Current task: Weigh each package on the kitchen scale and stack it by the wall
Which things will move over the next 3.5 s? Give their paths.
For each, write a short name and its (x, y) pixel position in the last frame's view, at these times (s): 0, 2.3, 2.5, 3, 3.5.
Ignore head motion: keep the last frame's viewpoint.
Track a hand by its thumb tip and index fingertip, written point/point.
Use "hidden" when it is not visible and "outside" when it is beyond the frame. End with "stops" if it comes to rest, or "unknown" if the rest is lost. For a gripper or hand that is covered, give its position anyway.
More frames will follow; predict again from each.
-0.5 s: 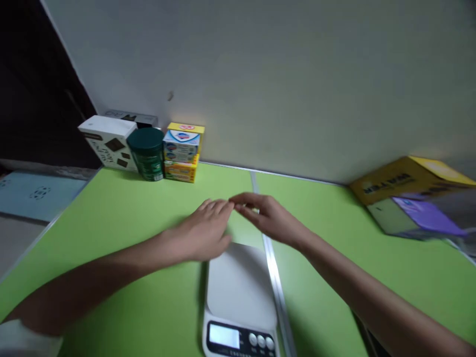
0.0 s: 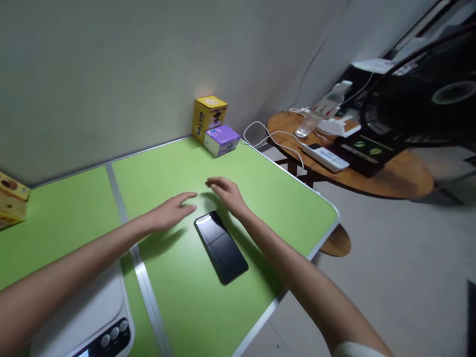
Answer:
purple tissue pack: (222, 140) (64, 295) stops
right hand: (204, 192)/(199, 189) (99, 325)/(107, 289) (123, 298)/(124, 272) (136, 286)/(139, 262) (103, 310)/(120, 261)

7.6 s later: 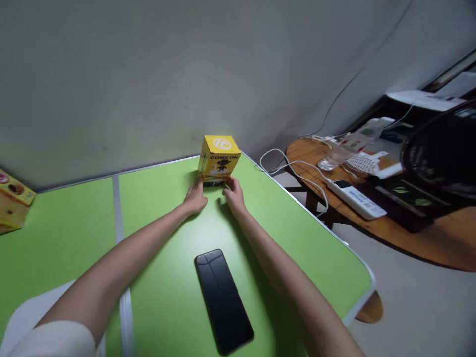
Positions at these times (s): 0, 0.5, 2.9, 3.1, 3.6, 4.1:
yellow WATER box: (219, 162) (170, 211) hidden outside outside outside
left hand: (206, 200)/(202, 173) (172, 248)/(171, 206) unknown
right hand: (223, 192)/(223, 175) (183, 251)/(175, 219) outside outside outside outside

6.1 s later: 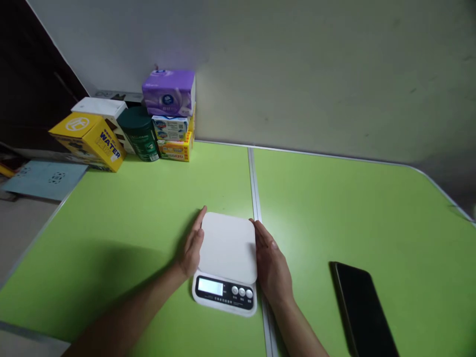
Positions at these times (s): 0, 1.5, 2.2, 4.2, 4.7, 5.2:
purple tissue pack: (170, 93) (170, 93) (170, 93) (170, 92) (221, 153) (229, 239)
right hand: (269, 237)/(255, 222) (263, 236)/(250, 221) (263, 235)/(252, 223) (195, 65)/(184, 74) (309, 134)/(239, 134) (287, 267)/(256, 228)

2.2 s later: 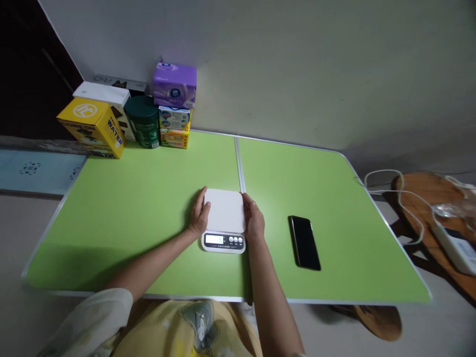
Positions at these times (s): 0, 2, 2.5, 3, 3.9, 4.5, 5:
purple tissue pack: (176, 85) (177, 84) (236, 138) (231, 204) (232, 205) (258, 203) (299, 209)
right hand: (252, 200)/(243, 194) (201, 63)/(188, 68) (291, 128)/(245, 125) (271, 212)/(248, 195) (306, 220)/(273, 202) (307, 232)/(280, 207) (354, 233)/(320, 211)

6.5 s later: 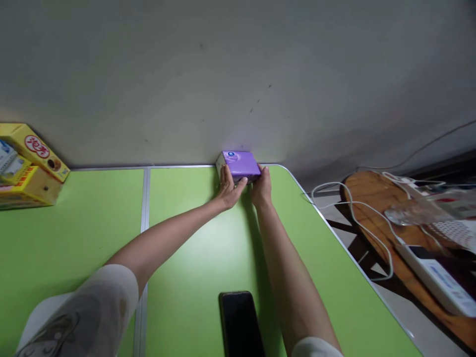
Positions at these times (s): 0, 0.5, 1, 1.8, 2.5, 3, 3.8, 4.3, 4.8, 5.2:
purple tissue pack: (239, 166) (245, 166) (265, 164) stops
white and blue soap box: (6, 157) (6, 157) (6, 157) (6, 157) (6, 157) (6, 157) outside (9, 345) (52, 347) outside
left hand: (246, 178)/(226, 165) (246, 180)/(232, 171) (266, 183)/(254, 169) (266, 185)/(255, 170) (167, 252)/(174, 216) outside outside outside unknown
right hand: (266, 165)/(253, 166) (269, 174)/(262, 172) (281, 172)/(283, 165) (280, 173)/(279, 167) (191, 223)/(189, 218) outside outside outside/(66, 309) outside/(104, 317) outside/(143, 305)

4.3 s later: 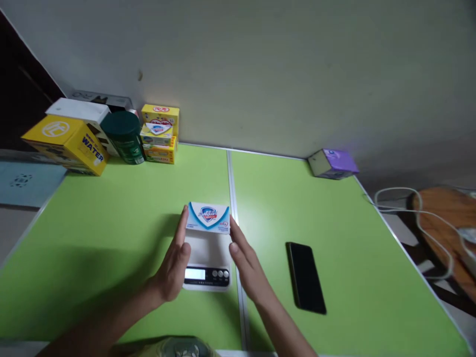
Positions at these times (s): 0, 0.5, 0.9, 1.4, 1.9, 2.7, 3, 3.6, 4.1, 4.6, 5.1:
white and blue soap box: (208, 218) (210, 232) (211, 234) (211, 234) (211, 234) (311, 173) (314, 157) (311, 153) (306, 158) stops
right hand: (229, 239)/(227, 212) (232, 254)/(234, 227) (256, 249)/(254, 228) (235, 250)/(241, 224) (224, 247)/(222, 217) (322, 181)/(324, 173) (313, 169)/(319, 157) (312, 169)/(315, 157) (307, 175)/(305, 175) (202, 164)/(198, 158) (172, 142)/(175, 133)

